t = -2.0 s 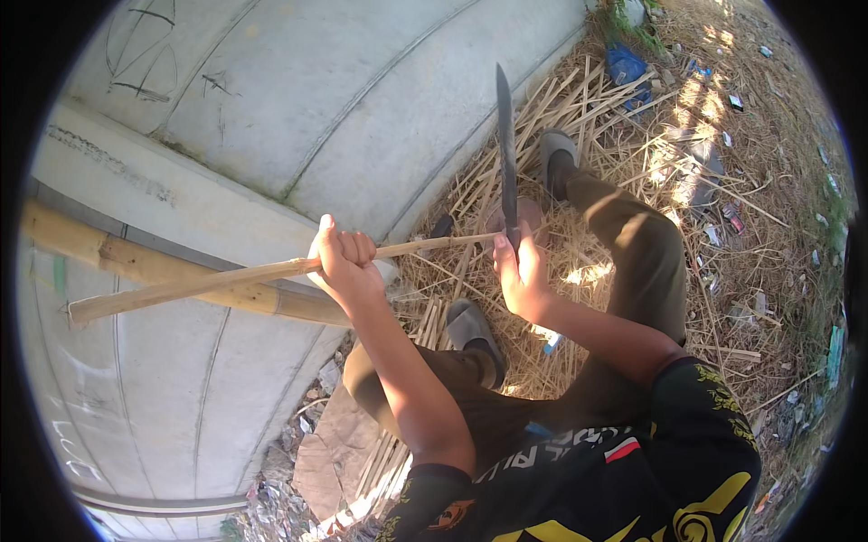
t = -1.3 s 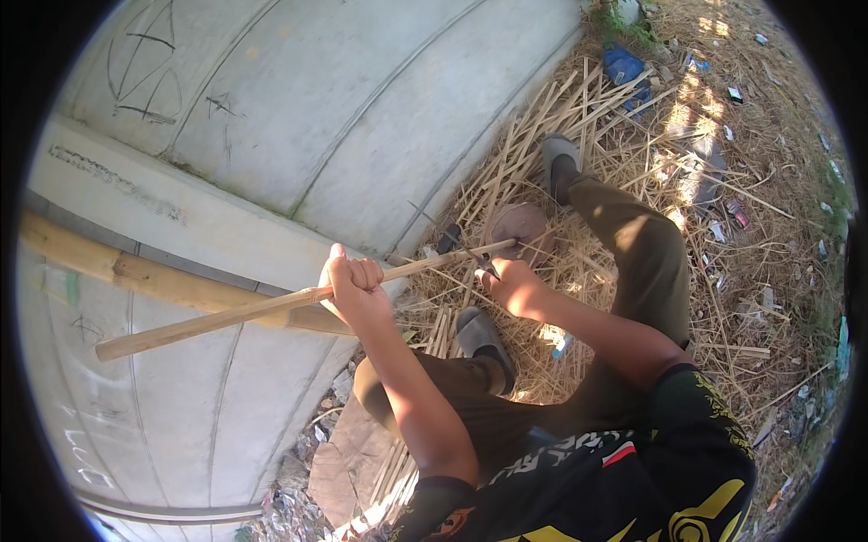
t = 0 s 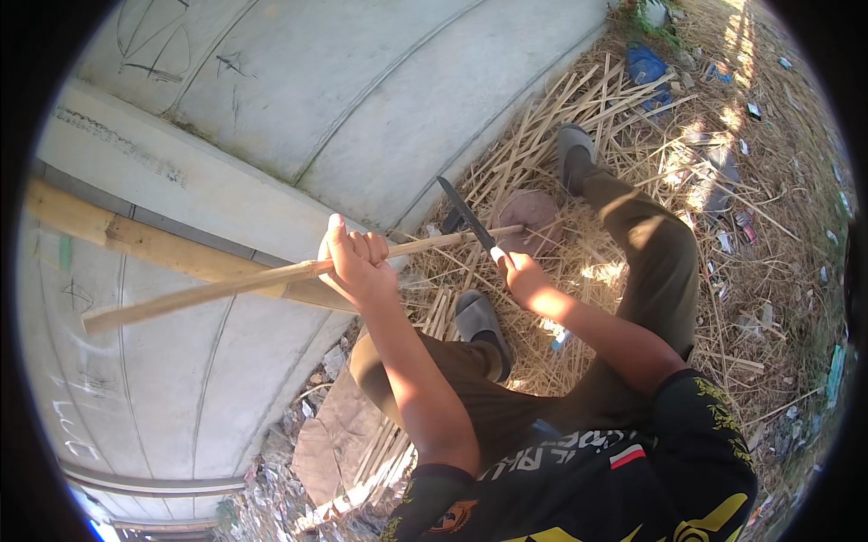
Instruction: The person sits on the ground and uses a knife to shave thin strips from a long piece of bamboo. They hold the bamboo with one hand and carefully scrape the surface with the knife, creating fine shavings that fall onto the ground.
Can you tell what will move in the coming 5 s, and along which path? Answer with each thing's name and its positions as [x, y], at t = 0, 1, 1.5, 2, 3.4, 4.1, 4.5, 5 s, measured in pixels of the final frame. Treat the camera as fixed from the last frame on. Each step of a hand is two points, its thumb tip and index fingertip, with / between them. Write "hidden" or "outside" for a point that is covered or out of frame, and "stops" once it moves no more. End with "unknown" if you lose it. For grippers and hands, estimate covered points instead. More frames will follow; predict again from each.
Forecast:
long bamboo strip: [301, 271] [306, 275] [305, 273] [303, 274] [323, 298] [351, 275] [334, 285] [321, 304]
long dark-bladed knife: [473, 222] [462, 195] [463, 196] [473, 243] [470, 246] [536, 250] [475, 238] [460, 234]
left hand: [336, 218]/[344, 263] [325, 228]/[334, 272] [326, 224]/[335, 272] [327, 226]/[339, 266] [353, 246]/[363, 286] [395, 217]/[415, 267] [358, 231]/[382, 274] [331, 255]/[360, 295]
right hand: [496, 253]/[502, 273] [492, 238]/[502, 267] [489, 249]/[497, 262] [487, 269]/[511, 287] [492, 273]/[513, 283] [547, 271]/[559, 278] [501, 272]/[513, 276] [490, 273]/[502, 275]

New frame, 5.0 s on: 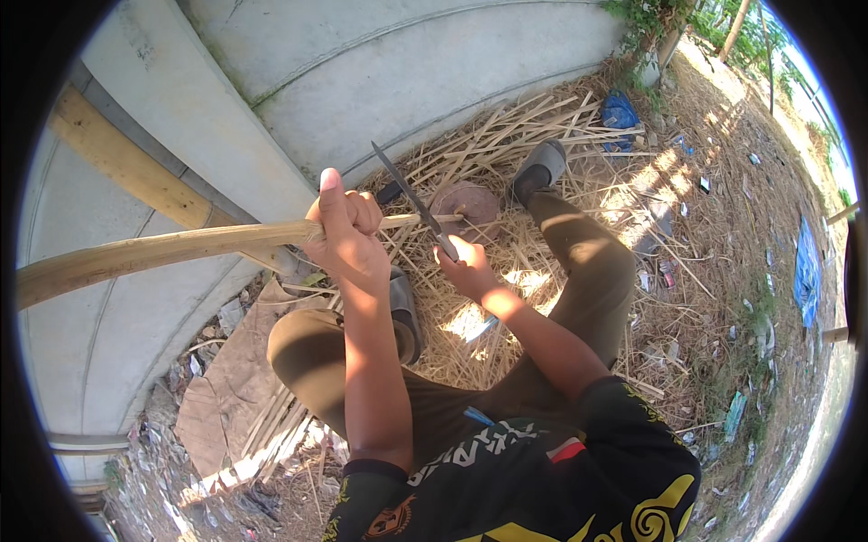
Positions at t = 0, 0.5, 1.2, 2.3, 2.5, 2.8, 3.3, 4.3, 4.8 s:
long bamboo strip: [292, 233] [219, 284] [227, 344] [275, 369] [283, 348] [248, 333] [277, 278] [265, 242] [263, 245]
long dark-bladed knife: [419, 206] [452, 237] [472, 211] [513, 237] [490, 222] [504, 227] [497, 203] [437, 224] [439, 223]
left hand: [327, 177]/[339, 233] [222, 225]/[254, 279] [220, 280]/[269, 326] [123, 445]/[197, 476] [118, 468]/[190, 484] [183, 324]/[243, 366] [325, 215]/[341, 259] [297, 181]/[322, 238] [299, 183]/[311, 235]
right hand: [440, 253]/[448, 258] [455, 272]/[461, 281] [470, 250]/[488, 256] [507, 254]/[506, 262] [485, 238]/[491, 242] [496, 245]/[500, 252] [486, 235]/[493, 242] [458, 277]/[466, 280] [461, 263]/[471, 277]

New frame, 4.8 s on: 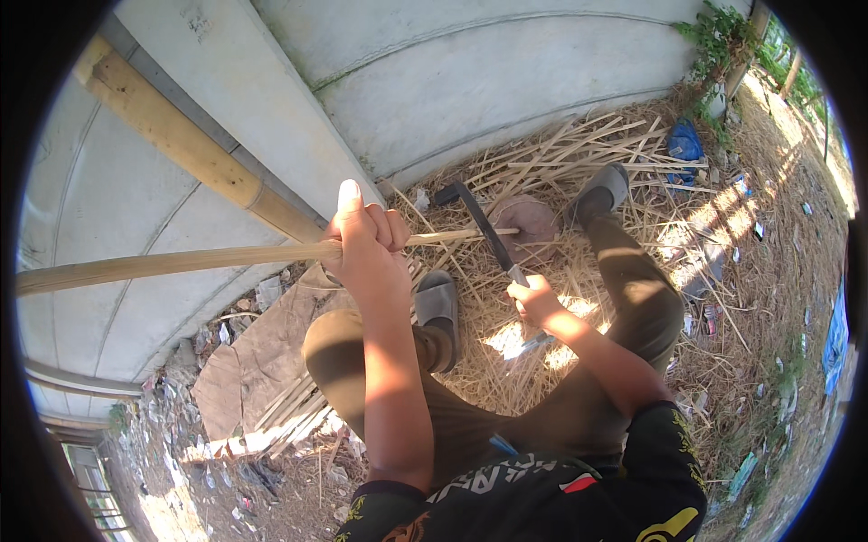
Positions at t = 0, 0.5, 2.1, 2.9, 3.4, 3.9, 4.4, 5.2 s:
long bamboo strip: [305, 252] [304, 250] [360, 315] [331, 337] [305, 278] [312, 259] [296, 255] [292, 246]
long dark-bladed knife: [491, 237] [504, 202] [526, 238] [534, 244] [522, 215] [495, 207] [497, 201] [485, 231]
left hand: [349, 190]/[358, 246] [351, 185]/[360, 242] [233, 288]/[274, 350] [169, 352]/[245, 393] [365, 214]/[374, 266] [341, 197]/[373, 253] [304, 198]/[345, 221] [350, 197]/[373, 244]
right hand: [508, 282]/[516, 297] [515, 267]/[532, 282] [525, 280]/[528, 289] [525, 257]/[528, 271] [521, 255]/[523, 265] [504, 268]/[504, 278] [504, 264]/[502, 282] [503, 265]/[517, 292]

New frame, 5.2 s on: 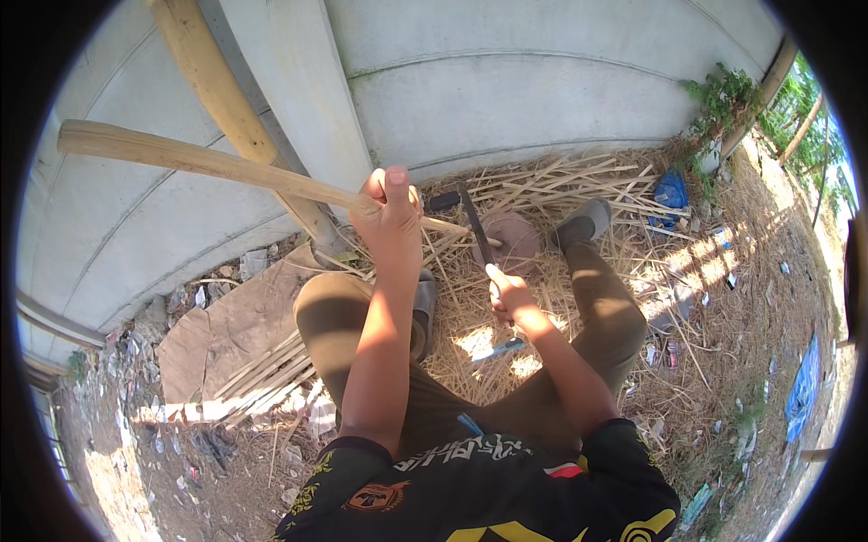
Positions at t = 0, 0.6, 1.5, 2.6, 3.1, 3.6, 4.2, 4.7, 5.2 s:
long bamboo strip: [325, 192] [335, 195] [276, 249] [315, 292] [318, 300] [311, 224] [342, 221] [322, 202] [315, 199]
long dark-bladed knife: [479, 232] [468, 244] [491, 238] [455, 237] [494, 247] [540, 261] [496, 241] [485, 238] [484, 235]
left hand: [389, 162]/[393, 208] [393, 157]/[397, 204] [300, 175]/[319, 249] [188, 278]/[239, 350] [173, 274]/[219, 346] [373, 173]/[371, 223] [429, 174]/[422, 223] [413, 167]/[396, 215] [414, 166]/[393, 213]
right hand: [489, 264]/[498, 291] [477, 272]/[481, 285] [495, 269]/[501, 295] [479, 275]/[484, 289] [501, 261]/[500, 292] [540, 270]/[531, 288] [503, 262]/[499, 290] [497, 265]/[496, 296] [505, 255]/[506, 290]

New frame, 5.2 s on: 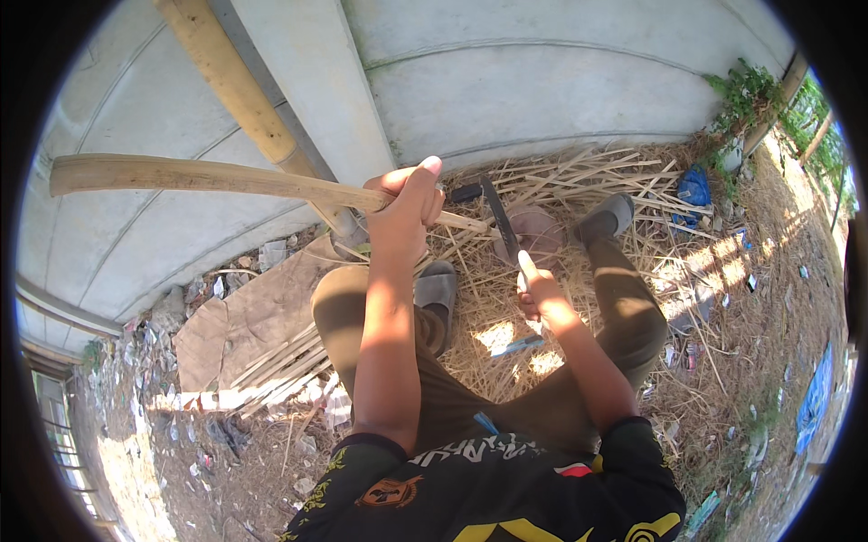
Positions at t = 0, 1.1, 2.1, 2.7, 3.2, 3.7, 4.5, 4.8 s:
long bamboo strip: [332, 194] [336, 183] [342, 186] [329, 188] [339, 188] [339, 188] [304, 217] [333, 223]
long dark-bladed knife: [506, 230] [559, 210] [507, 240] [507, 247] [524, 260] [531, 265] [532, 260] [527, 249]
left hand: [434, 160]/[412, 208] [440, 161]/[413, 208] [441, 161]/[413, 207] [438, 163]/[409, 209] [445, 166]/[417, 210] [442, 165]/[416, 208] [332, 180]/[335, 229] [398, 180]/[387, 223]
right hand: [528, 251]/[527, 286] [537, 254]/[526, 287] [508, 276]/[516, 293] [509, 283]/[515, 295] [519, 289]/[522, 297] [527, 291]/[530, 300] [524, 280]/[525, 288] [520, 257]/[522, 272]

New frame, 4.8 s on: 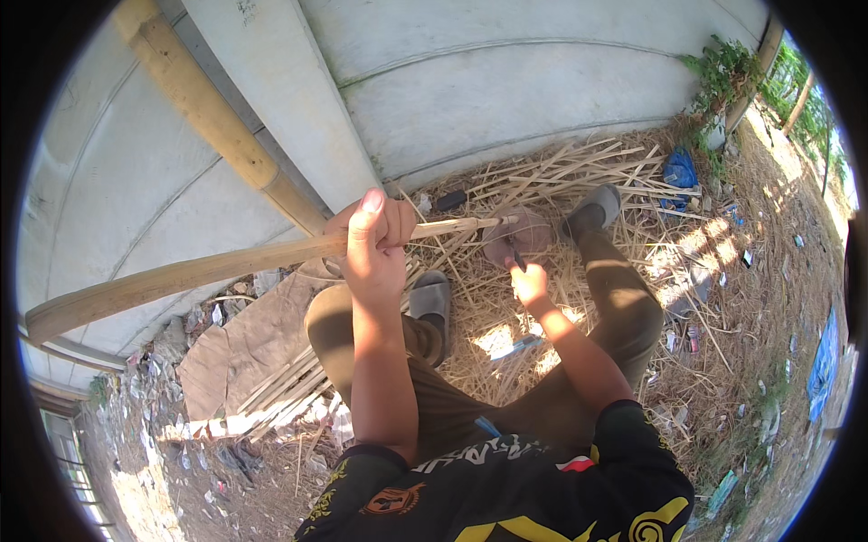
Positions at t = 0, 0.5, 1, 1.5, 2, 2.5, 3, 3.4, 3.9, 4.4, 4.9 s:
long bamboo strip: [312, 249] [319, 236] [313, 224] [308, 217] [316, 215] [347, 217] [319, 223] [344, 225] [339, 230] [338, 235] [326, 228]
long dark-bladed knife: [514, 251] [510, 233] [597, 155] [536, 168] [536, 179] [509, 203] [494, 255] [492, 247] [489, 246] [487, 248] [493, 241]
left hand: [369, 201]/[365, 244] [404, 194]/[393, 240] [421, 190]/[400, 241] [398, 176]/[382, 226] [411, 181]/[392, 225] [410, 183]/[397, 222] [384, 179]/[372, 220] [430, 196]/[407, 231] [424, 208]/[400, 239] [421, 214]/[393, 243] [368, 185]/[366, 238]
right hand: [508, 260]/[512, 275] [508, 259]/[512, 276] [588, 209]/[581, 230] [542, 226]/[550, 241] [550, 226]/[558, 250] [525, 242]/[538, 273] [501, 285]/[514, 299] [501, 267]/[508, 285] [495, 268]/[497, 288] [493, 272]/[500, 283] [506, 282]/[510, 288]

